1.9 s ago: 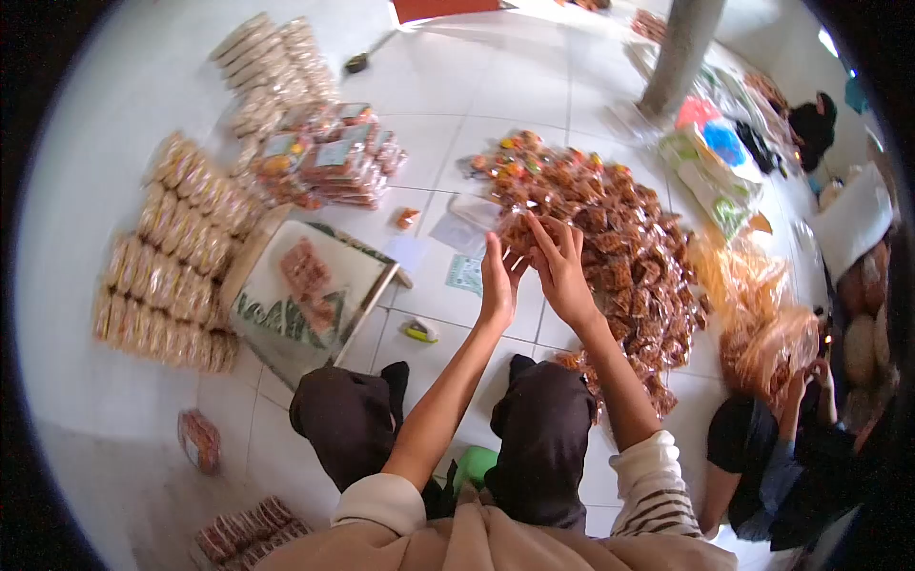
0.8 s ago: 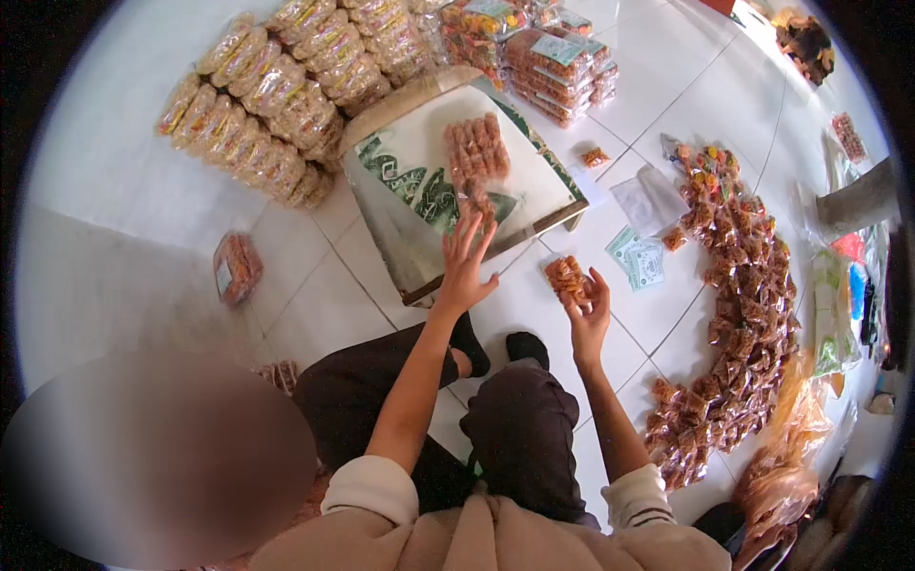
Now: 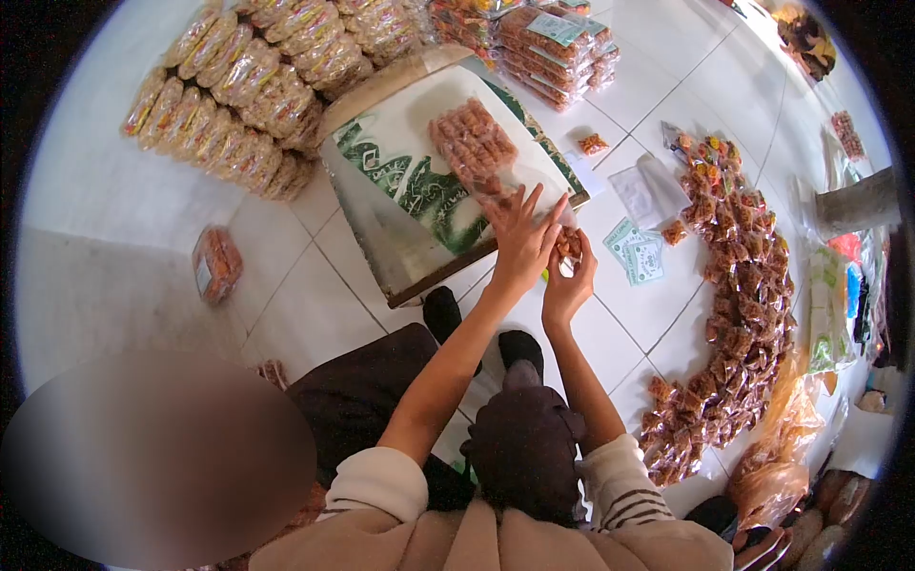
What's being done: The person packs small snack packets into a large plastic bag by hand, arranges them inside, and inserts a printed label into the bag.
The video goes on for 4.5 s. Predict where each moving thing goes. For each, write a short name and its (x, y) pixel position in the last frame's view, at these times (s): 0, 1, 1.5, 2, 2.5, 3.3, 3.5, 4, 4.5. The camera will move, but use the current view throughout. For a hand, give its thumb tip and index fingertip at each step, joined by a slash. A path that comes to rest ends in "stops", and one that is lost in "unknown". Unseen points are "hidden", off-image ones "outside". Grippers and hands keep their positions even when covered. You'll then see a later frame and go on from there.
handful of small brown snack packets: (568, 247) (552, 212) (544, 207) hidden hidden hidden hidden hidden hidden
small brown snack packet: (673, 231) (673, 231) (673, 231) (673, 231) (673, 231) (679, 233) (691, 232) (697, 214) (603, 267)
left hand: (560, 225)/(568, 198) (547, 198)/(550, 171) (550, 192)/(544, 190) (545, 197)/(546, 187) (655, 278)/(662, 269) (674, 244)/(669, 223) (689, 237)/(682, 224) (683, 221)/(678, 203) (543, 257)/(496, 209)
right hand: (553, 250)/(582, 232) (542, 217)/(561, 200) (537, 206)/(545, 193) (538, 220)/(538, 200) (672, 306)/(668, 296) (678, 245)/(682, 243) (687, 239)/(683, 237) (694, 230)/(694, 206) (599, 274)/(607, 259)

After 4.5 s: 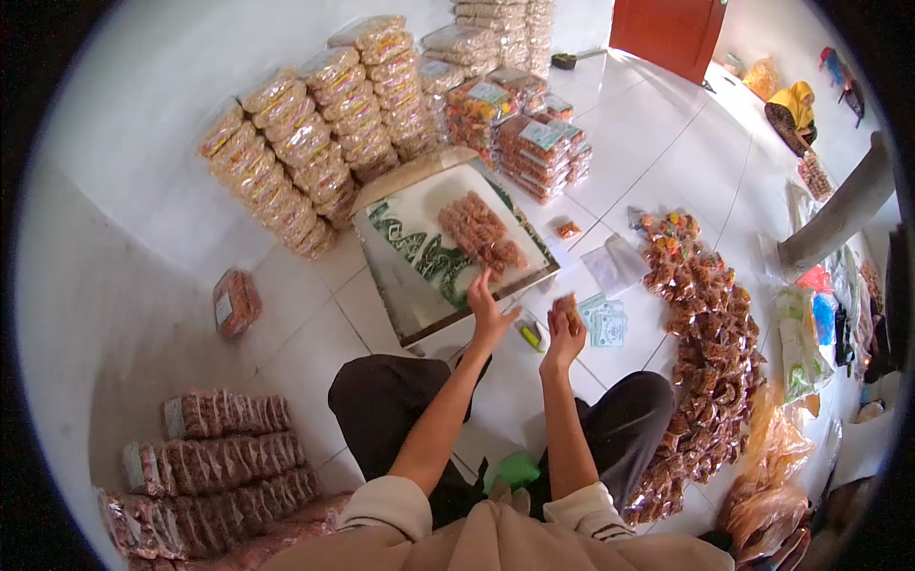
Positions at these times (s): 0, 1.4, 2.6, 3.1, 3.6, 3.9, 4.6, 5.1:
small brown snack packet: (565, 307) (505, 293) hidden hidden hidden hidden hidden hidden
left hand: (522, 304)/(489, 268) (489, 286)/(484, 289) (489, 237)/(492, 227) (488, 241)/(496, 229) (485, 239)/(479, 220) (494, 243)/(481, 221) (494, 247)/(493, 224) (465, 242)/(441, 234)
right hand: (562, 312)/(568, 303) (499, 298)/(504, 284) (504, 281)/(516, 265) (507, 269)/(511, 265) (502, 264)/(508, 269) (507, 268)/(508, 270) (512, 268)/(514, 257) (499, 287)/(504, 270)

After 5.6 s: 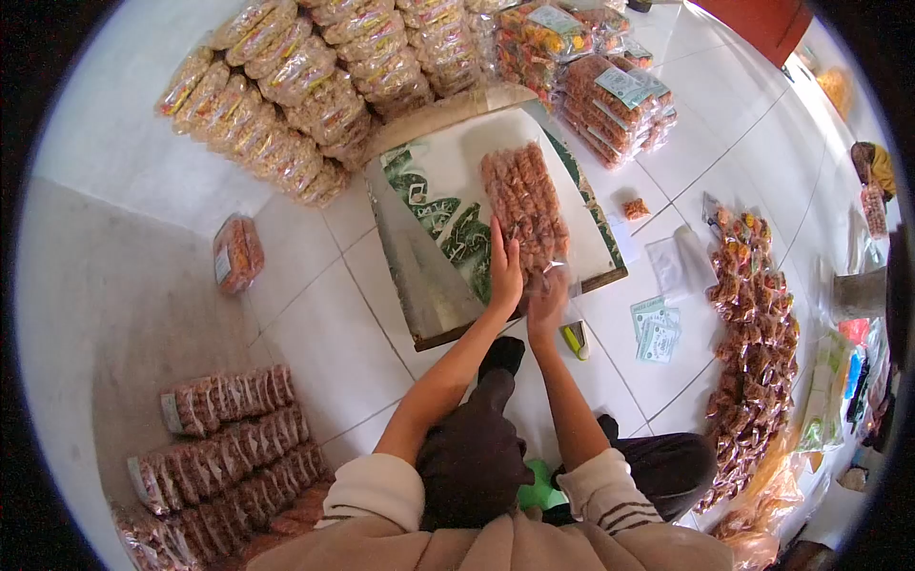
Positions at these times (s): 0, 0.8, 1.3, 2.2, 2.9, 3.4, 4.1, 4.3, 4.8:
large clear plastic bag of snack packets: (526, 211) (527, 210) (519, 206) (511, 206) (512, 207) (512, 206) (513, 202) stops
left hand: (516, 237)/(493, 216) (507, 256)/(500, 268) (512, 264)/(502, 266) (514, 269)/(508, 266) (530, 262)/(528, 220) (525, 253)/(525, 216) (554, 240)/(563, 224) (553, 241)/(565, 220) (690, 324)/(693, 307)
right hand: (534, 279)/(547, 260) (525, 283)/(529, 278) (521, 270)/(523, 259) (537, 265)/(540, 260) (536, 252)/(546, 248) (538, 266)/(547, 244) (513, 263)/(535, 229) (543, 287)/(557, 253) (716, 363)/(715, 357)

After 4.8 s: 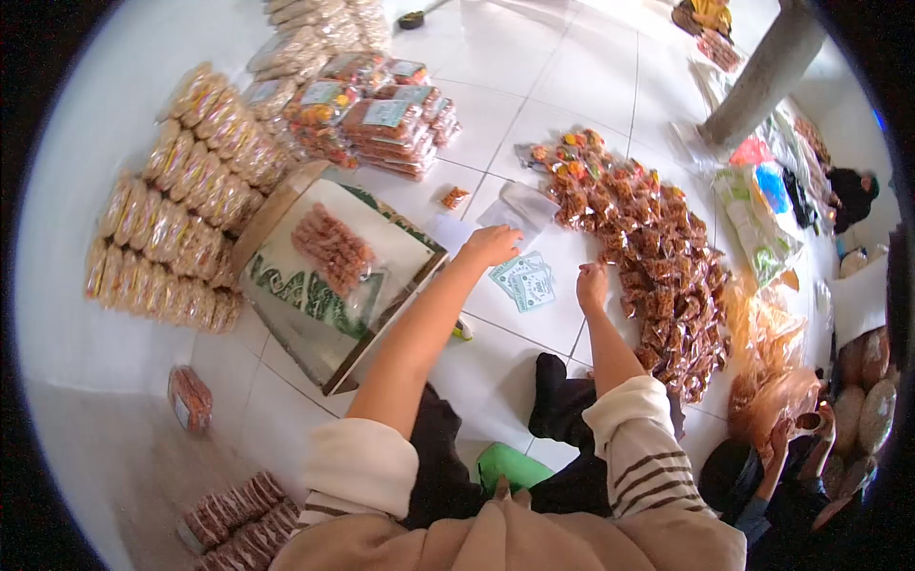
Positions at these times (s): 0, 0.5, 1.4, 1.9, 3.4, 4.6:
green and white printed label: (530, 287) (536, 285) (517, 237) (377, 231) (381, 298) (354, 283)
left hand: (518, 254)/(517, 239) (528, 298)/(524, 267) (516, 239)/(514, 209) (357, 221)/(345, 225) (368, 320)/(358, 312) (339, 258)/(332, 243)
right hand: (584, 269)/(581, 265) (537, 302)/(555, 293) (523, 235)/(527, 231) (399, 238)/(401, 233) (401, 299)/(401, 296) (373, 303)/(354, 282)

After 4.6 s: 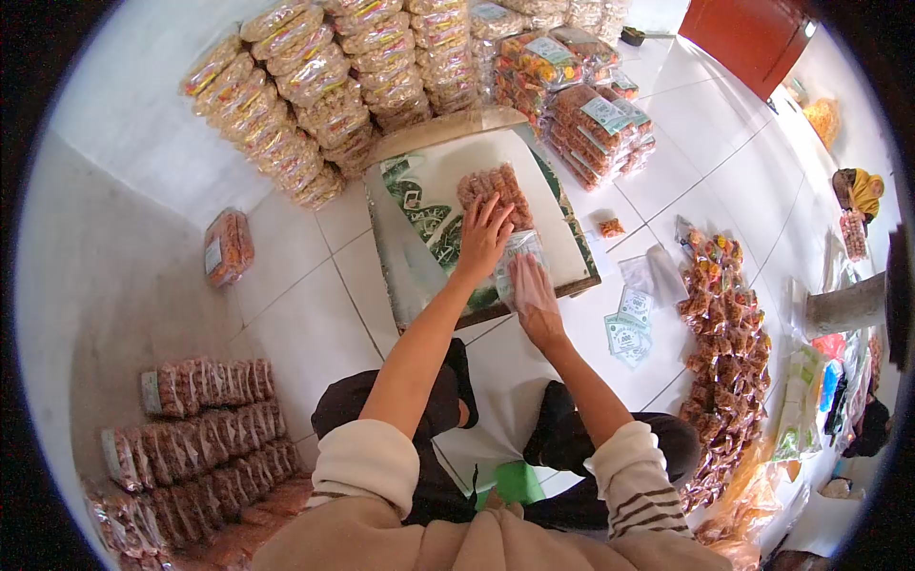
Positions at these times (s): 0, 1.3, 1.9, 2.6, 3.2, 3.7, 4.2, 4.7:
large clear plastic bag of snack packets: (500, 221) (501, 222) (502, 217) (509, 219) (511, 226) (514, 239) (511, 250) (519, 256)
green and white printed label: (520, 263) (511, 233) (510, 231) (515, 229) (514, 240) (513, 228) hidden hidden
left hand: (511, 225)/(512, 206) (502, 224)/(490, 193) (505, 234)/(481, 200) (499, 226)/(490, 204) (508, 323)/(480, 297) (473, 239)/(454, 223) (471, 171)/(464, 169) (519, 237)/(514, 207)
right hand: (521, 291)/(517, 261) (501, 277)/(511, 243) (497, 272)/(511, 238) (497, 270)/(513, 241) (555, 325)/(572, 326) (573, 250)/(578, 247) (576, 161)/(593, 174) (562, 244)/(578, 201)

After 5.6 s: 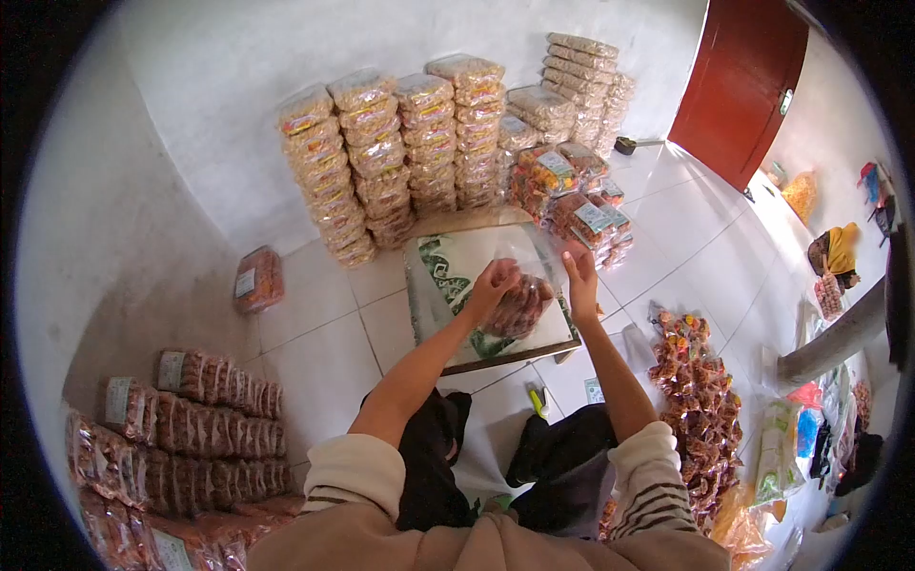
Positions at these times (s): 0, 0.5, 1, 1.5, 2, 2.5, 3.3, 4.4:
left hand: (516, 274)/(513, 263) (517, 293)/(508, 263) (506, 296)/(490, 259) (505, 294)/(492, 260) (503, 297)/(497, 263) (505, 297)/(497, 265) (513, 293)/(511, 262) (513, 286)/(505, 263)
right hand: (563, 253)/(564, 245) (537, 255)/(543, 243) (548, 297)/(561, 277) (584, 253)/(583, 237) (589, 285)/(594, 272) (549, 293)/(563, 274) (542, 295)/(555, 282) (540, 298)/(553, 287)

